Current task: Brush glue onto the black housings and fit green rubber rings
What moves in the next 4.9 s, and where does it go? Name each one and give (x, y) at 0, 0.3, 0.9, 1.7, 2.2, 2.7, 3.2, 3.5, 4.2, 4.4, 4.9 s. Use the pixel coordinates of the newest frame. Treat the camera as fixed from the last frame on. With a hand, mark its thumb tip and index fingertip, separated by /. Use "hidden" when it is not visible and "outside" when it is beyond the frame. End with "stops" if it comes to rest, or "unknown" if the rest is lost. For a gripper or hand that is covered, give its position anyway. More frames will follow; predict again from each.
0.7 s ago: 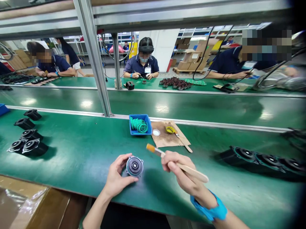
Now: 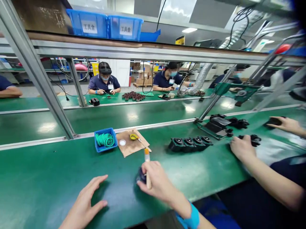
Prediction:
wooden-handled glue brush: (148, 169) hidden hidden (107, 137) (121, 142) (122, 177) (131, 200) (138, 169) (127, 136) (136, 129) (139, 130)
black housing: (142, 176) hidden hidden (163, 147) stops
black housing: hidden hidden hidden (81, 177) (109, 186) (111, 190) (113, 188) stops
black housing: hidden hidden hidden (72, 164) (86, 166) stops
green rubber ring: hidden hidden hidden hidden (111, 157) (112, 190) (113, 189) (112, 188) stops
left hand: (103, 200)/(106, 178) (103, 217)/(110, 187) outside (84, 185)/(81, 162) (110, 201)/(107, 175) (114, 203)/(107, 186) (110, 200)/(113, 206) (109, 199)/(109, 184) (112, 197)/(106, 172) (114, 195)/(108, 173) (111, 196)/(107, 176)

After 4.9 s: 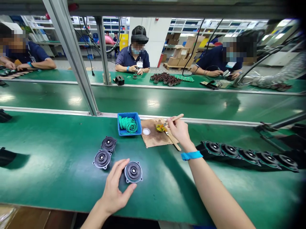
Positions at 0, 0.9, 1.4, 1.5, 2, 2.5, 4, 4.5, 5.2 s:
wooden-handled glue brush: (172, 120) (164, 174) (163, 162) (163, 162) (159, 165) (159, 202) (217, 182) (136, 119) (138, 144)
black housing: (133, 172) (133, 172) (135, 174) (136, 175) (139, 180) (137, 177) (196, 151) stops
black housing: (102, 160) (102, 160) (102, 160) (102, 160) (102, 160) (102, 160) (103, 159) (121, 167) (122, 168)
green rubber ring: (133, 172) (134, 172) (135, 174) (135, 174) (140, 181) (140, 176) (199, 150) stops
left hand: (132, 181)/(129, 161) (136, 181)/(127, 163) (138, 186)/(129, 165) (138, 187)/(130, 165) (142, 190)/(134, 169) (140, 185)/(128, 164) (111, 166)/(101, 141) (119, 177)/(116, 154) (122, 179)/(114, 157)
right hand: (167, 118)/(166, 124) (162, 169)/(157, 176) (156, 162)/(155, 174) (156, 161)/(155, 174) (150, 164)/(151, 179) (151, 199)/(147, 204) (200, 172)/(194, 169) (133, 124)/(132, 124) (128, 145)/(128, 147)

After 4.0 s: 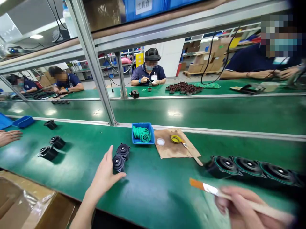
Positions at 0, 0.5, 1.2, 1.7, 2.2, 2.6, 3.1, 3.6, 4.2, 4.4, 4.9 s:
wooden-handled glue brush: (239, 201) (150, 129) (150, 151) (149, 169) (148, 161) (156, 179) (160, 180) (163, 178) (161, 170) (160, 170) (160, 161)
black housing: (118, 163) (133, 173) (134, 173) (133, 172) (134, 171) (136, 173) (136, 172) (137, 174) (137, 174) (137, 173) (138, 176)
green rubber ring: hidden hidden (138, 162) (133, 172) (134, 172) (136, 173) (136, 173) (137, 174) (137, 173) (137, 173) (139, 176)
left hand: (125, 171)/(117, 146) (132, 183)/(129, 159) (134, 184)/(127, 162) (135, 183)/(129, 173) (134, 182)/(130, 172) (131, 179)/(133, 183) (135, 182)/(133, 172) (139, 184)/(130, 163) (139, 182)/(132, 166) (139, 183)/(132, 166) (139, 187)/(129, 167)
right hand: (217, 187)/(210, 183) (146, 134)/(145, 134) (140, 152)/(140, 153) (139, 180)/(143, 176) (138, 180)/(144, 171) (147, 181)/(146, 181) (152, 181)/(146, 175) (156, 175)/(151, 180) (156, 169)/(154, 178) (153, 169)/(153, 179) (152, 162)/(153, 175)

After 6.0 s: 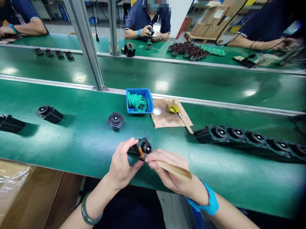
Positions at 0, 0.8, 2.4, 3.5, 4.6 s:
wooden-handled glue brush: (164, 165) (183, 143) outside (158, 91) (166, 162)
black housing: (141, 148) (137, 148) (298, 171) (293, 171) (293, 171)
black housing: (115, 121) (115, 121) (115, 120) (141, 148) (142, 149)
green rubber ring: (144, 148) (137, 148) hidden hidden hidden
left hand: (143, 157)/(133, 139) (134, 157)/(121, 134) (121, 122)/(104, 102) (136, 157)/(133, 133) (137, 156)/(140, 156)
right hand: (152, 162)/(147, 165) (174, 142)/(166, 145) (296, 166)/(297, 173) (151, 96)/(153, 99) (154, 161)/(155, 167)

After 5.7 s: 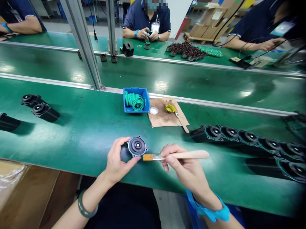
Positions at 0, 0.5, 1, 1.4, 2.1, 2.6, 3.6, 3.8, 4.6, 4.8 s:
wooden-handled glue brush: (175, 156) (167, 147) (169, 137) (174, 140) (175, 178) (177, 158) (173, 161) (241, 155) (177, 122) (162, 115)
black housing: (136, 147) (136, 146) (140, 150) (148, 154) (150, 151) (140, 147) (169, 167) (230, 168) hidden hidden
black housing: (45, 113) (45, 113) (45, 113) (45, 113) (45, 113) (45, 113) hidden hidden (38, 113) (69, 116)
green rubber ring: (137, 147) (137, 146) (141, 150) (150, 154) (152, 151) (141, 146) hidden hidden hidden hidden
left hand: (138, 154)/(129, 139) (138, 155)/(129, 141) (141, 159)/(134, 146) (149, 160)/(150, 148) (155, 161)/(149, 145) (139, 156)/(128, 134) (117, 142)/(114, 122) unknown
right hand: (166, 153)/(161, 157) (158, 146)/(157, 154) (157, 138)/(157, 146) (160, 141)/(158, 148) (161, 170)/(158, 173) (168, 156)/(164, 161) (162, 176)/(170, 164) (226, 178)/(240, 173) unknown

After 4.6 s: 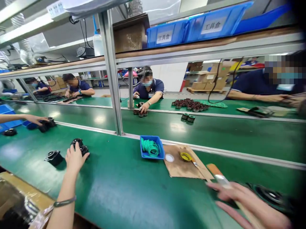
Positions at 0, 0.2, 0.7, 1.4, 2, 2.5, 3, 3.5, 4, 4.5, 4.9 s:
wooden-handled glue brush: (195, 175) (178, 165) (160, 144) (158, 190) (170, 212) (172, 209) (182, 196) (176, 200) (172, 186) (173, 189) (174, 201)
black housing: (81, 150) (99, 155) (145, 192) (143, 190) (146, 190) (146, 189) (146, 192) (145, 191) (146, 191) (150, 197) (149, 197)
green rubber ring: hidden hidden hidden (146, 193) (148, 195) (147, 194) (148, 198) (149, 199) (149, 199) (156, 208) (156, 207)
left hand: (87, 151)/(78, 143) (102, 157)/(99, 149) (145, 207)/(145, 178) (146, 208)/(142, 190) (143, 204)/(144, 199) (142, 205)/(149, 207) (151, 210)/(141, 186) (153, 210)/(140, 187) (153, 211)/(141, 188) (159, 218)/(151, 194) (157, 213)/(150, 195)

